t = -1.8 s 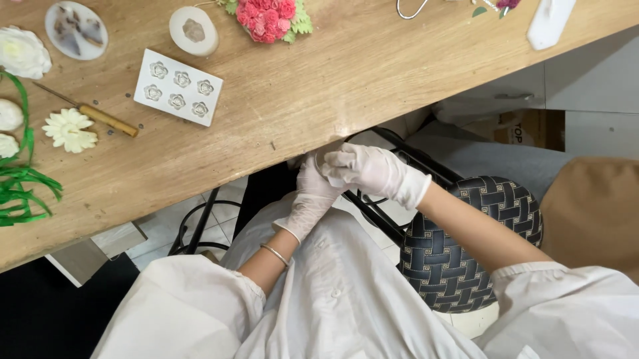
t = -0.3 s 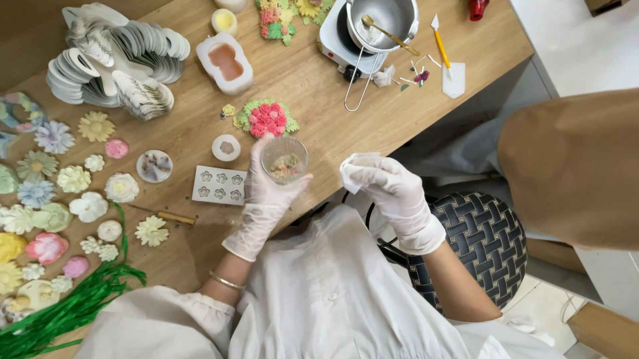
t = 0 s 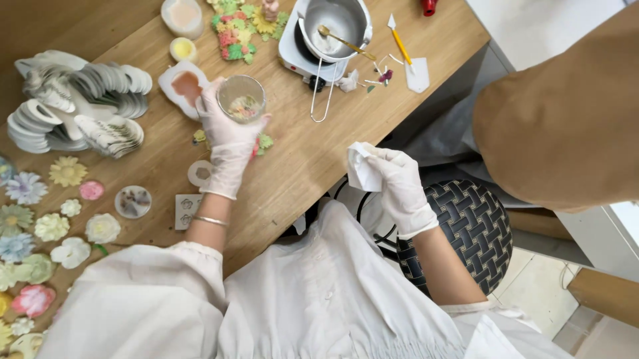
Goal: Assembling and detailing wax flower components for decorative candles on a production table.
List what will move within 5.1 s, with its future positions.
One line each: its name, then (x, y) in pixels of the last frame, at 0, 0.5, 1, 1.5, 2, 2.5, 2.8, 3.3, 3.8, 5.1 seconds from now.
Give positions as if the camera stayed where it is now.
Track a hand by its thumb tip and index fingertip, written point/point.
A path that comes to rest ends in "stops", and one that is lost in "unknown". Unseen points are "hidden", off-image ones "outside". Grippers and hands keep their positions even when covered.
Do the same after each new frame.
ribbed glass candle cup: (242, 100) (283, 40) (332, 1) stops
white folded tissue: (362, 168) (428, 59) (418, 20) (423, 39) (419, 28) (398, 46) (415, 58) (396, 76) (415, 91) (423, 119)
small crumpled stained tissue: (347, 81) (347, 81) (347, 81) (347, 81) (347, 81) (360, 80) (363, 88) (368, 101) (398, 97) hidden
wick trimmings and dried petal scraps: (383, 76) (383, 76) (383, 76) (383, 76) (395, 64) (376, 90) (363, 108) (363, 108) (367, 109) (431, 119)
short candle wick: hidden hidden hidden hidden (424, 37) (367, 79) (365, 82) (358, 78) (349, 74) (349, 74)
left hand: (270, 116)/(223, 81) (276, 87)/(217, 53) (391, 108)/(397, 81) (388, 61)/(386, 58) (384, 91)/(376, 91) (335, 122)/(329, 122) (334, 124)/(327, 126) (336, 118)/(309, 103) (369, 114)/(367, 109) (384, 88)/(379, 88)
right hand: (369, 157)/(361, 152) (434, 61)/(439, 52) (411, 28)/(417, 10) (425, 48)/(430, 32) (415, 37)/(422, 17) (378, 63)/(408, 33) (384, 71)/(397, 45) (387, 89)/(386, 70) (416, 91)/(412, 79) (429, 107)/(434, 106)

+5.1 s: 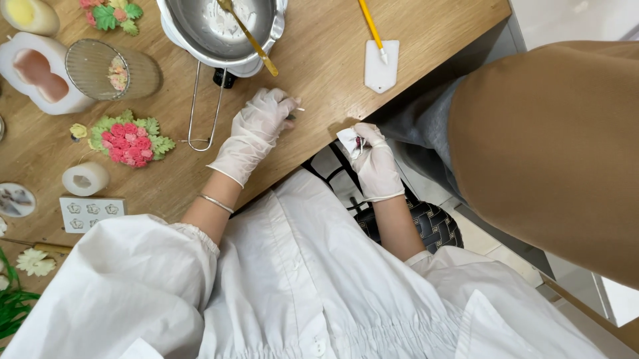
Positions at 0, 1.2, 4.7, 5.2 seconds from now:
white folded tissue: (349, 142) (299, 129) (424, 81) hidden
left hand: (298, 106)/(295, 103) (298, 122)/(292, 115) unknown
right hand: (359, 127)/(364, 127) (305, 112)/(295, 107) (427, 77)/(432, 75) (392, 89)/(389, 86)

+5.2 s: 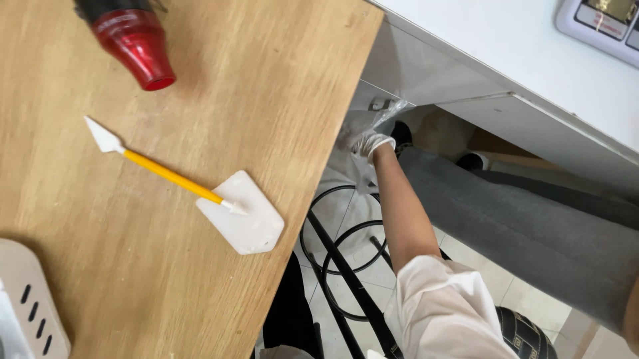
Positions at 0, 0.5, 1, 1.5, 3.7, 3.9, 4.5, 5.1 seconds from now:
right hand: (349, 152)/(344, 148) (377, 139)/(375, 135) (379, 183)/(377, 181) outside unknown

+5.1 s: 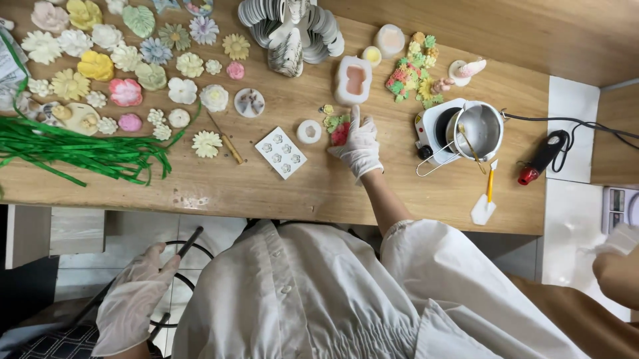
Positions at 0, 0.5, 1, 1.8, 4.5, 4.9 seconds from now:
short candle wick: (374, 163) (374, 163) (368, 159) (357, 150) hidden hidden
pink wax flower cluster with green leaves: (339, 131) (361, 127) (390, 102) (394, 99) stops
rectangular six-flower silicone mold: (281, 153) (281, 153) (281, 153) (285, 149) hidden (390, 174)
left hand: (178, 261)/(162, 247) (181, 252)/(165, 239) (209, 251)/(193, 234) (294, 177)/(269, 125) outside outside
right hand: (329, 155)/(360, 107) (362, 147)/(363, 106) (365, 134)/(377, 102) (352, 173)/(355, 154) unknown

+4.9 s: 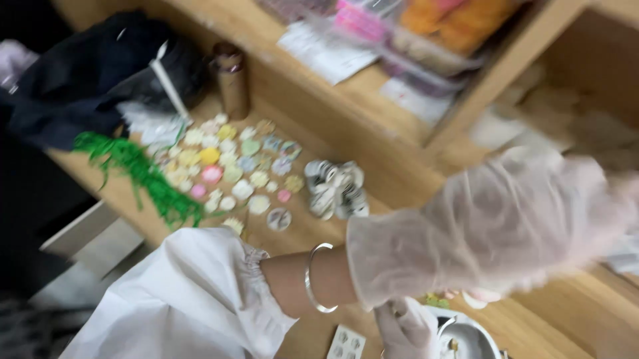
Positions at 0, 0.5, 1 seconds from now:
left hand: (480, 212)/(471, 180) (253, 285)/(210, 211) (53, 324)/(36, 302)
right hand: (383, 302)/(385, 286) (227, 355)/(219, 328) (242, 231)/(255, 228)

